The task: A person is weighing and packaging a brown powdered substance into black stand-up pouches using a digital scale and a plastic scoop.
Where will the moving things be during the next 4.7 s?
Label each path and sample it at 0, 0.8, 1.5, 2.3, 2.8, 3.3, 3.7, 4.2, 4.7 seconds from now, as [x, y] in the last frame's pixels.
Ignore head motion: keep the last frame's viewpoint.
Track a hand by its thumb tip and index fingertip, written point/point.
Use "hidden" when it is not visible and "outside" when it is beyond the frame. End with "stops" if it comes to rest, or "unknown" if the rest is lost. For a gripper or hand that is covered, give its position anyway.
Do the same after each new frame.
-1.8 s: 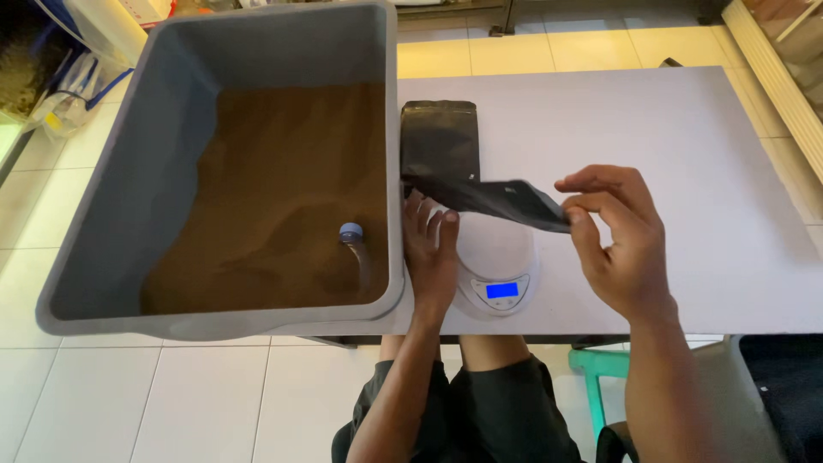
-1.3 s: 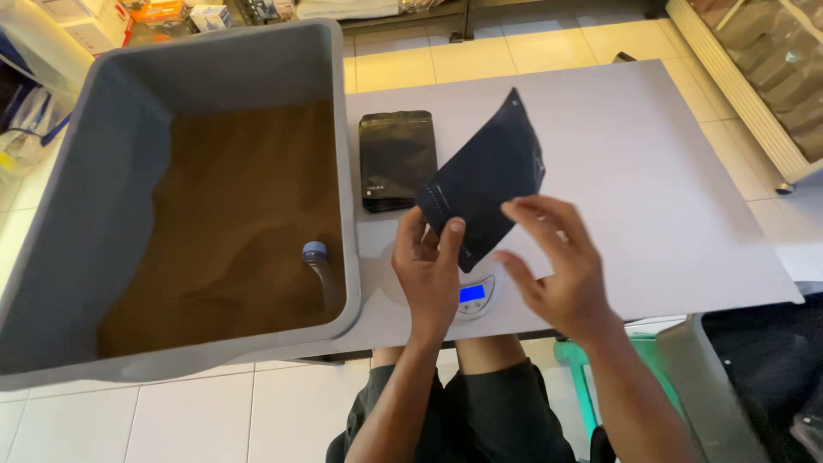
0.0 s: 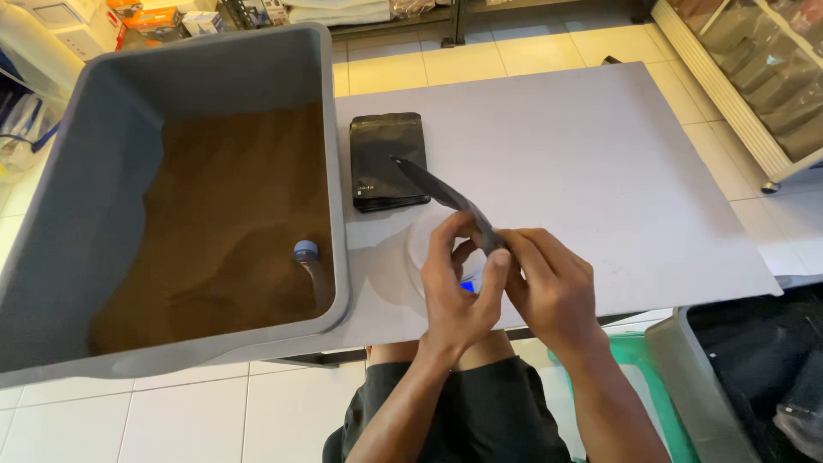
black stand-up pouch: [453, 202] [447, 224] [444, 207] [503, 214] [520, 204] [479, 210] [358, 180] [81, 200] [99, 225]
clear plastic bottle scoop with blue cap: [312, 271] [312, 271] [312, 271] [312, 271] [312, 271] [312, 271] [312, 271] [312, 271] [298, 259]
left hand: [501, 249]/[469, 210] [479, 262]/[483, 207] [497, 251]/[508, 206] [434, 196]/[427, 189] [500, 231]/[471, 170] [523, 247]/[448, 160] [415, 226]/[282, 125] [178, 216]/outside [174, 234]/[15, 184]
right hand: [501, 242]/[501, 238] [506, 251]/[494, 246] [524, 294]/[503, 258] [543, 276]/[533, 230] [566, 256]/[568, 268] [564, 268]/[606, 214] [422, 224]/[402, 158] [308, 225]/[292, 247] [306, 253]/[289, 245]

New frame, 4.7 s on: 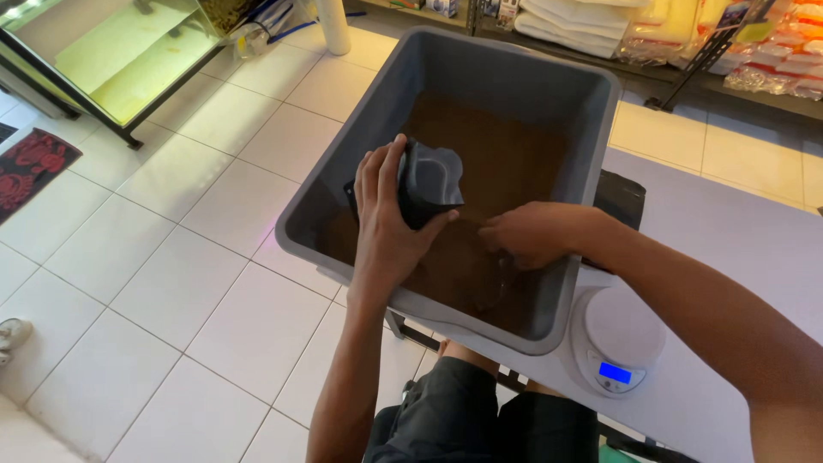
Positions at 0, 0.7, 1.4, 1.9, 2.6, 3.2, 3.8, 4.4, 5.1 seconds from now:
black stand-up pouch: [423, 185] [453, 217] [440, 205] [446, 213] [436, 200] [440, 204] [432, 200] stops
clear plastic bottle scoop with blue cap: [499, 268] [500, 184] [481, 271] [538, 178] [483, 238] [526, 177] [492, 209] [525, 185] [494, 188]
left hand: [458, 215]/[400, 136] [476, 256]/[451, 172] [462, 234]/[419, 160] [466, 250]/[434, 169] [460, 232]/[411, 157] [461, 239]/[417, 161] [456, 230]/[402, 157] stops
right hand: [510, 268]/[494, 251] [544, 170]/[530, 176] [493, 274]/[470, 267] [577, 194]/[554, 152] [521, 235]/[490, 225] [561, 193]/[542, 154] [529, 197]/[500, 197] [557, 201]/[543, 163] [537, 193]/[504, 175]

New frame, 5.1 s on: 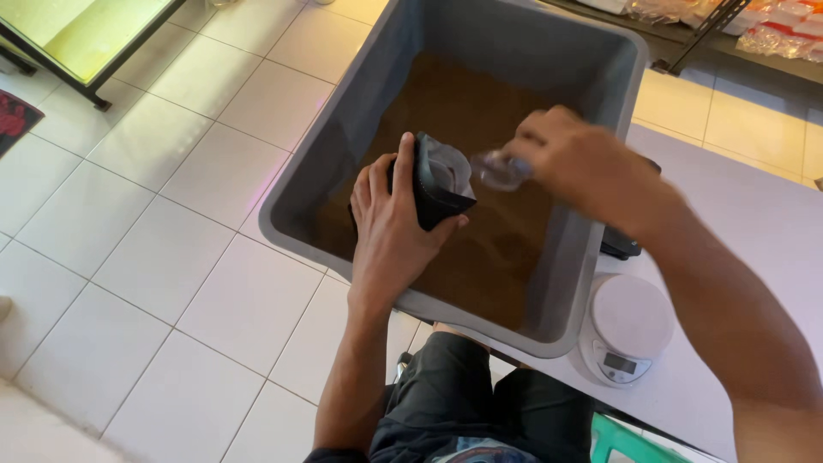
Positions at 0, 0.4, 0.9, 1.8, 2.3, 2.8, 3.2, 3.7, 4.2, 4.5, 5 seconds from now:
clear plastic bottle scoop with blue cap: [503, 168] [476, 245] [548, 151] [496, 260] [551, 178] [507, 137] [494, 251] [547, 190] [493, 156] [513, 176] [505, 240]
right hand: [550, 176]/[514, 154] [494, 250]/[459, 238] [588, 174]/[572, 129] [518, 263]/[498, 264] [588, 197]/[570, 158] [549, 152]/[528, 125] [514, 251]/[489, 248] [582, 205]/[564, 169] [542, 163]/[517, 142] [553, 185]/[529, 162] [531, 249]/[508, 223]

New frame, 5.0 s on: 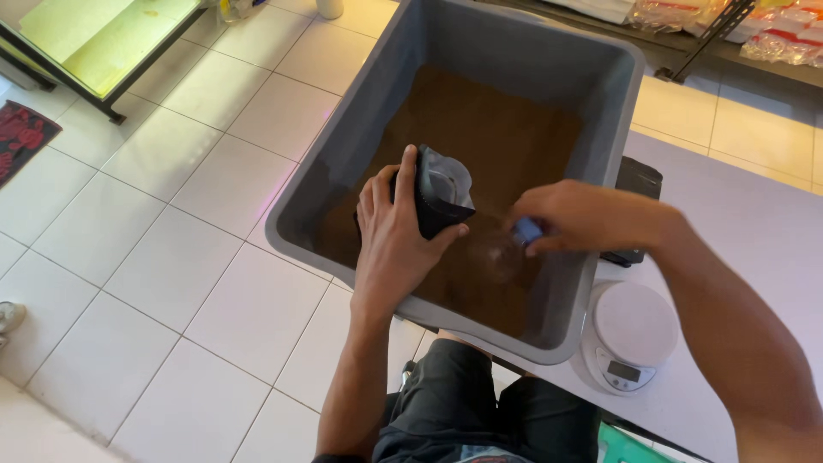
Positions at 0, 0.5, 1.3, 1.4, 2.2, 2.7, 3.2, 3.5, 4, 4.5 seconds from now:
clear plastic bottle scoop with blue cap: [505, 248] [500, 166] [509, 245] [521, 227] [516, 145] [498, 241] [524, 153] [502, 138] [485, 259] [530, 152]
left hand: [464, 228]/[409, 148] [471, 236]/[426, 153] [469, 240]/[417, 151] [467, 235]/[420, 152] [466, 233]/[417, 151] [467, 235]/[413, 148] [466, 232]/[421, 150] [464, 230]/[416, 151] [464, 228]/[414, 149] [466, 232]/[421, 151]
right hand: [532, 257]/[508, 232] [546, 179]/[519, 146] [528, 260]/[506, 228] [551, 236]/[524, 212] [552, 166]/[527, 126] [510, 258]/[497, 225] [563, 172]/[546, 130] [545, 151]/[527, 126] [500, 277]/[477, 259] [571, 174]/[558, 128]

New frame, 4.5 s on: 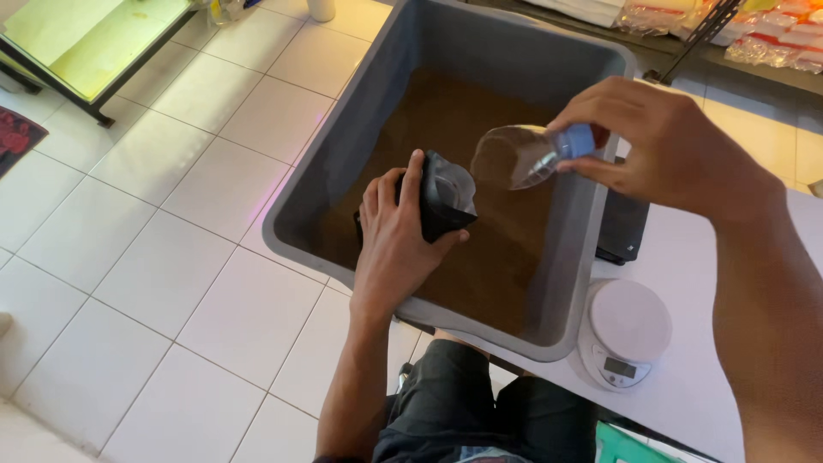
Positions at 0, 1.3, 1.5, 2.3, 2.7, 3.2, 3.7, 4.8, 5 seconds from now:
clear plastic bottle scoop with blue cap: [527, 154] [522, 162] [485, 167] [489, 248] [532, 164] [506, 146] [477, 260] [497, 173] [468, 257]
right hand: [568, 177]/[555, 131] [558, 185]/[545, 144] [528, 177]/[506, 151] [496, 268]/[482, 233] [573, 187]/[558, 143] [545, 151]/[526, 127] [482, 273]/[471, 250] [540, 182]/[507, 161] [480, 271]/[461, 249]

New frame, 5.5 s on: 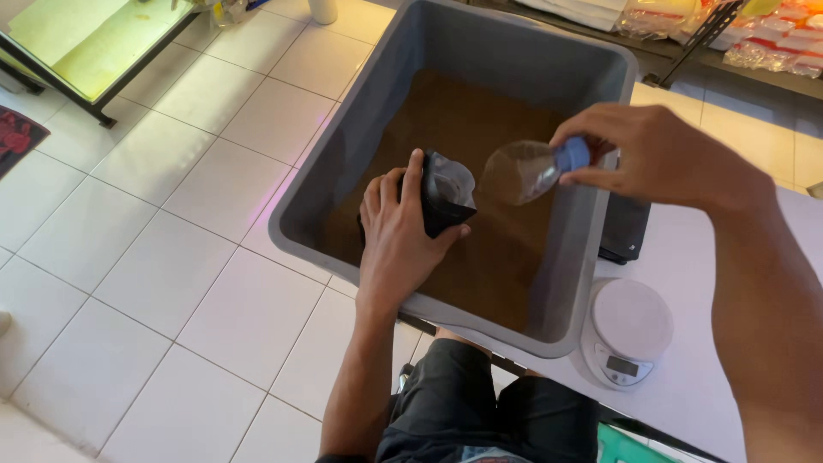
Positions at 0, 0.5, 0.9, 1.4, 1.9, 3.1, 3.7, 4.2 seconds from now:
clear plastic bottle scoop with blue cap: [532, 168] [503, 138] [491, 270] [537, 167] [489, 144] [500, 154] [473, 250] [523, 182]
right hand: [567, 187]/[555, 148] [548, 139]/[530, 119] [505, 284]/[485, 263] [576, 189]/[564, 143] [536, 148]/[522, 129] [538, 166]/[523, 134] [491, 251]/[481, 242] [556, 197]/[540, 163]

